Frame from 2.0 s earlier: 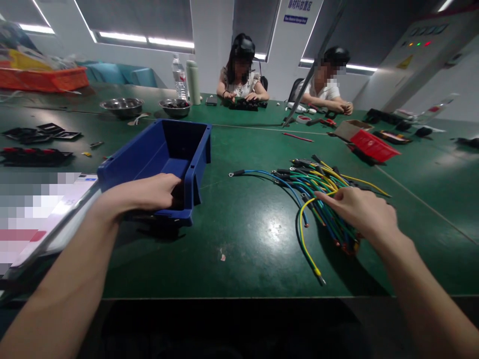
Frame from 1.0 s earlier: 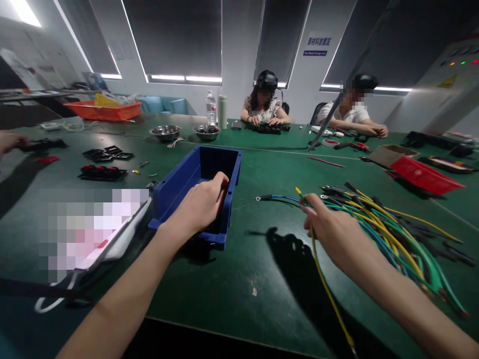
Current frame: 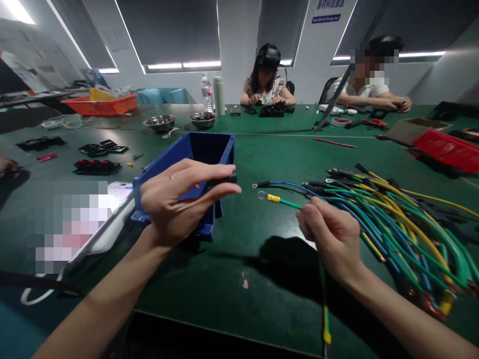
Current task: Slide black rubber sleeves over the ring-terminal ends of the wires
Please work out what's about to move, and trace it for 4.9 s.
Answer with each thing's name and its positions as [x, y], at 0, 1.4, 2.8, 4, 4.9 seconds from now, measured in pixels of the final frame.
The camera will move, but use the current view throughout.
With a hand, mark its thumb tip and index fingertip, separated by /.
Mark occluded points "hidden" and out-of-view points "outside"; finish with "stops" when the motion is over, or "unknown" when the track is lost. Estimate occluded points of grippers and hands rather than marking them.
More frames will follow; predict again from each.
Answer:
yellow-green wire with ring terminals: [320, 249] [319, 259] [322, 246] [380, 211] [348, 248]
black rubber sleeve: [223, 181] [260, 225] [290, 202] outside hidden
left hand: [237, 189]/[235, 174] [270, 242]/[274, 228] [208, 202]/[210, 200] [213, 216]/[229, 213] [222, 185]/[225, 179]
right hand: [300, 210]/[313, 234] [288, 229]/[307, 250] [315, 205]/[324, 230] [468, 135]/[433, 179] [324, 181]/[316, 172]

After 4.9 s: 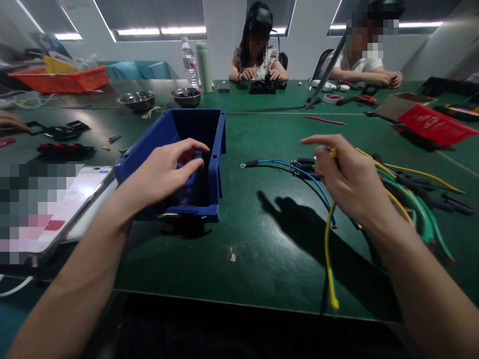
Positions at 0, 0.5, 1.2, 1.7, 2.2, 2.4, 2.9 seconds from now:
yellow-green wire with ring terminals: [330, 217] [338, 223] [338, 227] [330, 227] [326, 230] [331, 224] [342, 213]
black rubber sleeve: hidden [214, 162] [239, 190] [247, 195] [258, 204] [267, 195] [300, 172]
left hand: [206, 163]/[209, 157] [226, 168]/[221, 156] [248, 199]/[246, 190] [257, 202]/[255, 193] [260, 215]/[249, 185] [190, 135]/[192, 136] [197, 195]/[191, 207]
right hand: [312, 153]/[304, 146] [279, 186]/[276, 187] [269, 199]/[267, 196] [272, 203]/[262, 191] [265, 207]/[264, 199] [267, 200]/[269, 189] [292, 178]/[310, 169]

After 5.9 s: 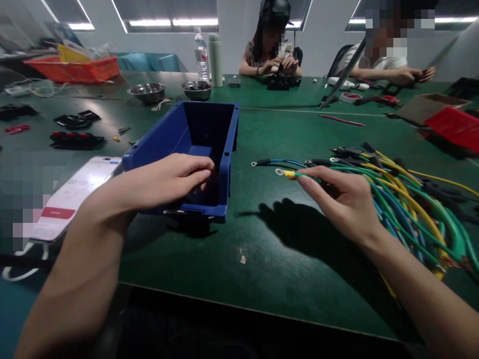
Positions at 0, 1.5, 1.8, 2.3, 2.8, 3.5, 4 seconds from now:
yellow-green wire with ring terminals: [356, 219] [352, 218] [350, 216] [350, 215] [361, 213] [383, 216] [376, 213]
black rubber sleeve: hidden hidden hidden hidden [239, 166] [265, 188] [268, 190]
left hand: [212, 176]/[212, 183] [207, 194]/[203, 204] [204, 207]/[213, 206] [216, 196]/[222, 185] [250, 179]/[261, 160] [268, 202]/[272, 183] [271, 201]/[274, 180]
right hand: [299, 181]/[293, 182] [294, 193]/[287, 190] [293, 194]/[287, 191] [293, 193]/[288, 191] [301, 193]/[293, 189] [325, 194]/[311, 185] [312, 191]/[306, 185]

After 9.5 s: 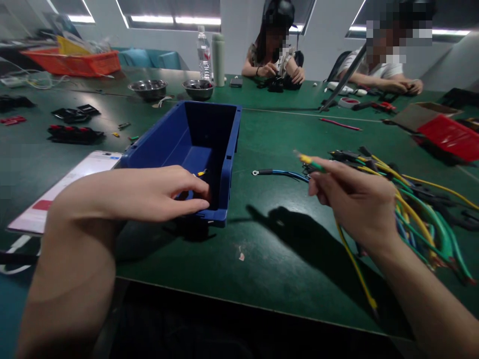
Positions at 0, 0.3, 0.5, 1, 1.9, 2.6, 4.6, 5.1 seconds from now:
blue plastic parts bin: [191, 157] [191, 157] [191, 157] [191, 157] [191, 157] [191, 157] [191, 150] [211, 138]
yellow-green wire with ring terminals: [341, 229] [346, 223] [345, 223] [346, 212] [355, 212] [354, 216] hidden hidden
black rubber sleeve: hidden hidden hidden [247, 163] [266, 185] [272, 195] hidden hidden
left hand: [206, 203]/[211, 208] [209, 202]/[207, 205] [208, 187]/[214, 187] [242, 162]/[261, 156] [273, 196]/[278, 177] [279, 216]/[287, 186] [205, 223]/[225, 220] [225, 225]/[235, 223]
right hand: [315, 174]/[303, 163] [299, 185]/[302, 198] [301, 188]/[298, 193] [311, 188]/[310, 190] [318, 191]/[322, 190] [315, 197]/[312, 196] unknown

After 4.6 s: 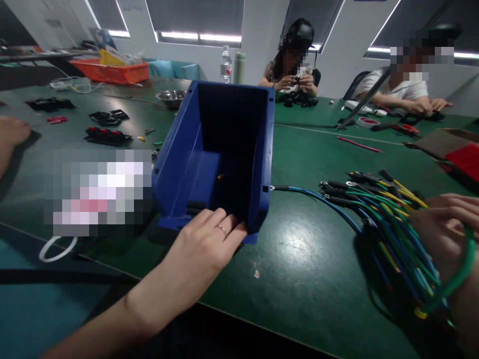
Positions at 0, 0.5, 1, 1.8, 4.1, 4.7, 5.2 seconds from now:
blue plastic parts bin: [216, 162] [234, 151] [233, 165] stops
yellow-green wire with ring terminals: hidden hidden [415, 239] [394, 252] [424, 223] [415, 233] [374, 232]
black rubber sleeve: hidden hidden hidden [310, 196] outside hidden hidden
left hand: [224, 235]/[243, 233] [242, 239]/[252, 237] [241, 229]/[247, 229] unknown

